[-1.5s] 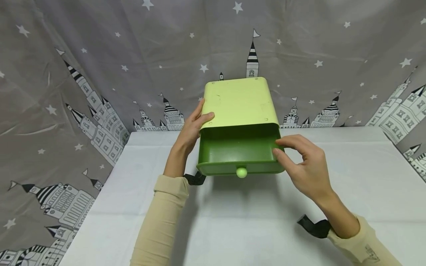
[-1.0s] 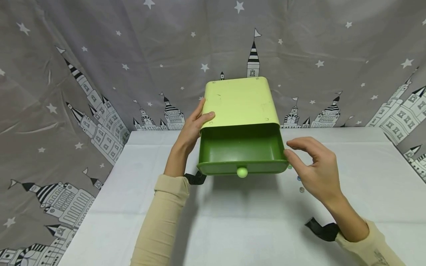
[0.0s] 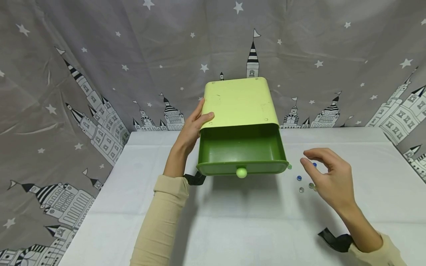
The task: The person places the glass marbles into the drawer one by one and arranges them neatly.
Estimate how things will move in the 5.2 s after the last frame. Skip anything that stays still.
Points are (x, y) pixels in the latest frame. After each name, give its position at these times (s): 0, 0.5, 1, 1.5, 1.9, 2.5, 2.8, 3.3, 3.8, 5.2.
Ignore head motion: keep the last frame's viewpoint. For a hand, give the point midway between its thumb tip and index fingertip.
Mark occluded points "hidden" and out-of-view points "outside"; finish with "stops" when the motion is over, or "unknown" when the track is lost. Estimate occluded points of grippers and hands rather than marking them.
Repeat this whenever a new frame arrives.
right hand: (295, 158) (299, 161) (302, 164) (305, 166) (305, 165) (304, 164) (307, 162) (309, 163) (308, 164) (307, 166)

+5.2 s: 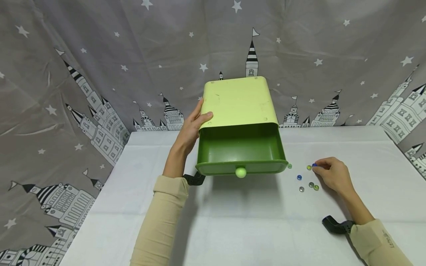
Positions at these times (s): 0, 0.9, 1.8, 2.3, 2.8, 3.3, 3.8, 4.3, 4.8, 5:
dark blue glass marble: (314, 165) (315, 165) (316, 165) (316, 163) (314, 160) (312, 159) (310, 158) (305, 156) (301, 158) (300, 156)
right hand: (307, 165) (308, 165) (308, 165) (308, 164) (305, 161) (303, 161) (301, 160) (296, 158) (293, 160) (291, 159)

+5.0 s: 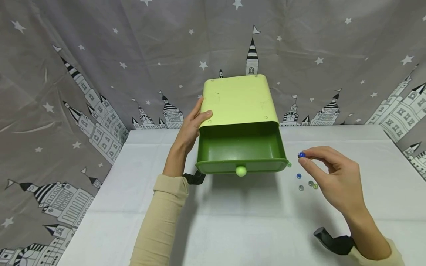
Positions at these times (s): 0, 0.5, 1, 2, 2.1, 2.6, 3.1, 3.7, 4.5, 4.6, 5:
dark blue glass marble: (302, 155) (277, 151) (259, 148) hidden hidden hidden hidden hidden hidden hidden hidden
right hand: (292, 158) (268, 155) (250, 151) (259, 152) (259, 153) (266, 154) (279, 156) (291, 156) (288, 152) stops

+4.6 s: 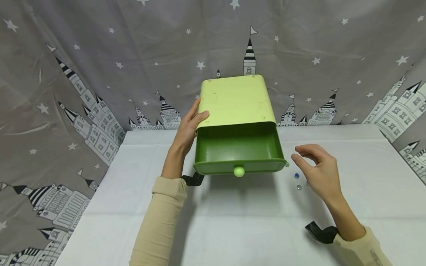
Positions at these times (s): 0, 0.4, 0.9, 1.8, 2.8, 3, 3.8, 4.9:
right hand: (286, 152) (283, 152) (282, 154) (281, 162) stops

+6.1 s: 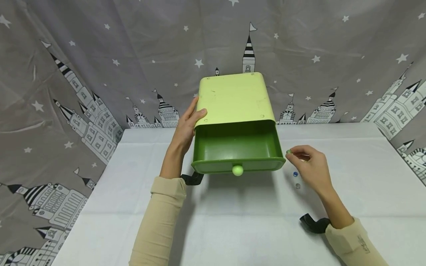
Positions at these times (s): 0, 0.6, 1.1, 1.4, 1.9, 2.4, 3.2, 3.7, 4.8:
green glass marble: (288, 152) (290, 150) (290, 151) (287, 153) (271, 149) (263, 146) hidden hidden hidden
right hand: (280, 153) (282, 151) (281, 154) (279, 156) (262, 152) (255, 148) (256, 149) (256, 149) (273, 148)

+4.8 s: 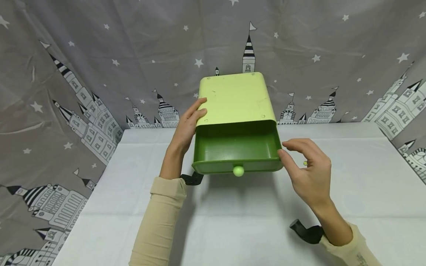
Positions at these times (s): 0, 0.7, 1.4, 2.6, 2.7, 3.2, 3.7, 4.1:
right hand: (273, 148) (283, 148) (284, 157) (292, 161) (293, 161) (297, 159) stops

